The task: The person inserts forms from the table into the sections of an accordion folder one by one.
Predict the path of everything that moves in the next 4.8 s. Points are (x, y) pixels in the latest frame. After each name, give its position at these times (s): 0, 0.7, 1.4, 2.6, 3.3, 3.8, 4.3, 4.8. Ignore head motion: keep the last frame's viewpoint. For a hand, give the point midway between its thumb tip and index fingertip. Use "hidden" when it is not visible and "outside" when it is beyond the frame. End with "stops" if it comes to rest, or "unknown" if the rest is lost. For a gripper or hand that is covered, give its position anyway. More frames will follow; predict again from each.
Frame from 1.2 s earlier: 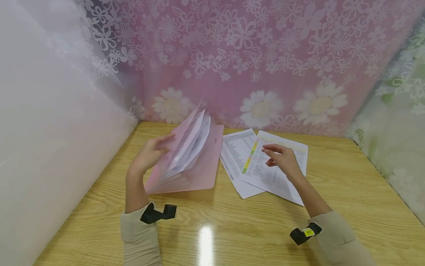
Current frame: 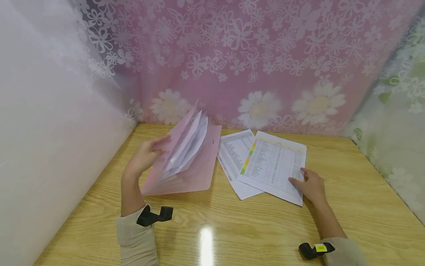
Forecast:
form with yellow-green stripe: (274, 166) (279, 165) (281, 167) (281, 162) (274, 157) (264, 154) (254, 148) (246, 143)
right hand: (300, 172) (307, 173) (311, 174) (307, 171) (302, 166) (294, 162) (285, 156) (276, 151)

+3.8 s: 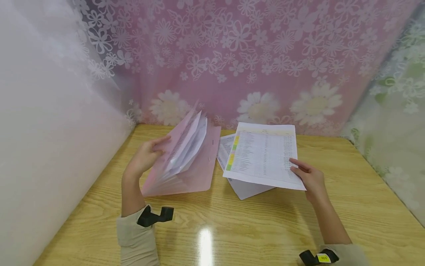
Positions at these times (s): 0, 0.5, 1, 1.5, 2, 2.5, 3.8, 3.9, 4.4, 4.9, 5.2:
form with yellow-green stripe: (264, 154) (253, 148) (246, 143) (235, 143) (225, 148) (218, 148) (202, 152) (201, 152) (197, 154) (194, 155) (193, 156)
right hand: (293, 162) (284, 156) (275, 151) (265, 151) (255, 151) (246, 148) (216, 151) (215, 151) (208, 155) (203, 157) (202, 158)

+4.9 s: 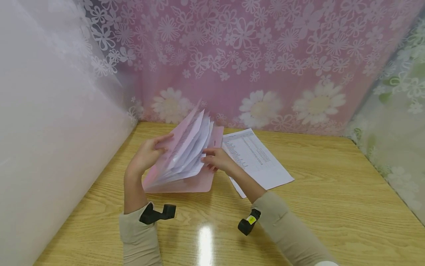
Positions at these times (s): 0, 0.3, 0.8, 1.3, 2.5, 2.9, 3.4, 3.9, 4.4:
white form with gray table: (254, 162) (254, 162) (254, 162) (254, 162) (252, 161) (253, 161) (256, 163) (256, 162) (262, 152)
right hand: (206, 155) (205, 157) (211, 152) (241, 146) (279, 167) (281, 168) (286, 173) (285, 172) (291, 163)

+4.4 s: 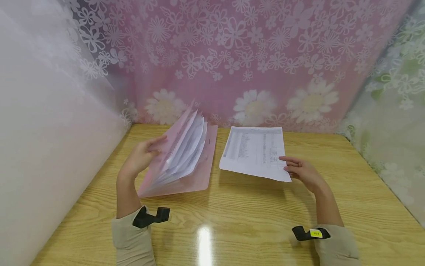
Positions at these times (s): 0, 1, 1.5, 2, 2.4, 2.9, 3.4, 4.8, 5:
white form with gray table: (255, 152) (249, 142) (248, 140) (249, 138) (244, 140) (237, 145) (227, 148) (206, 152) (204, 153)
right hand: (285, 162) (277, 154) (276, 153) (276, 151) (272, 152) (265, 155) (258, 155) (228, 155) (224, 156)

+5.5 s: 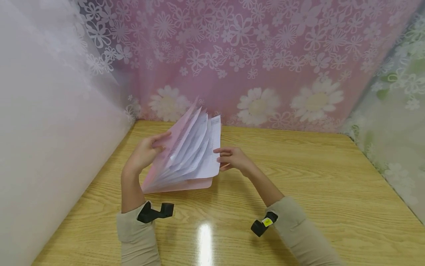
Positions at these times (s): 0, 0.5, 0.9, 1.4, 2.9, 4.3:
pink accordion folder: (181, 157) (182, 157) (181, 157) (181, 157) (185, 157) (190, 160)
white form with gray table: (205, 152) (201, 154) (199, 155) (196, 155) hidden hidden
left hand: (173, 139) (173, 140) (173, 139) (172, 139) (178, 140) (213, 163)
right hand: (220, 155) (214, 157) (211, 158) (206, 161) (219, 169) (224, 177)

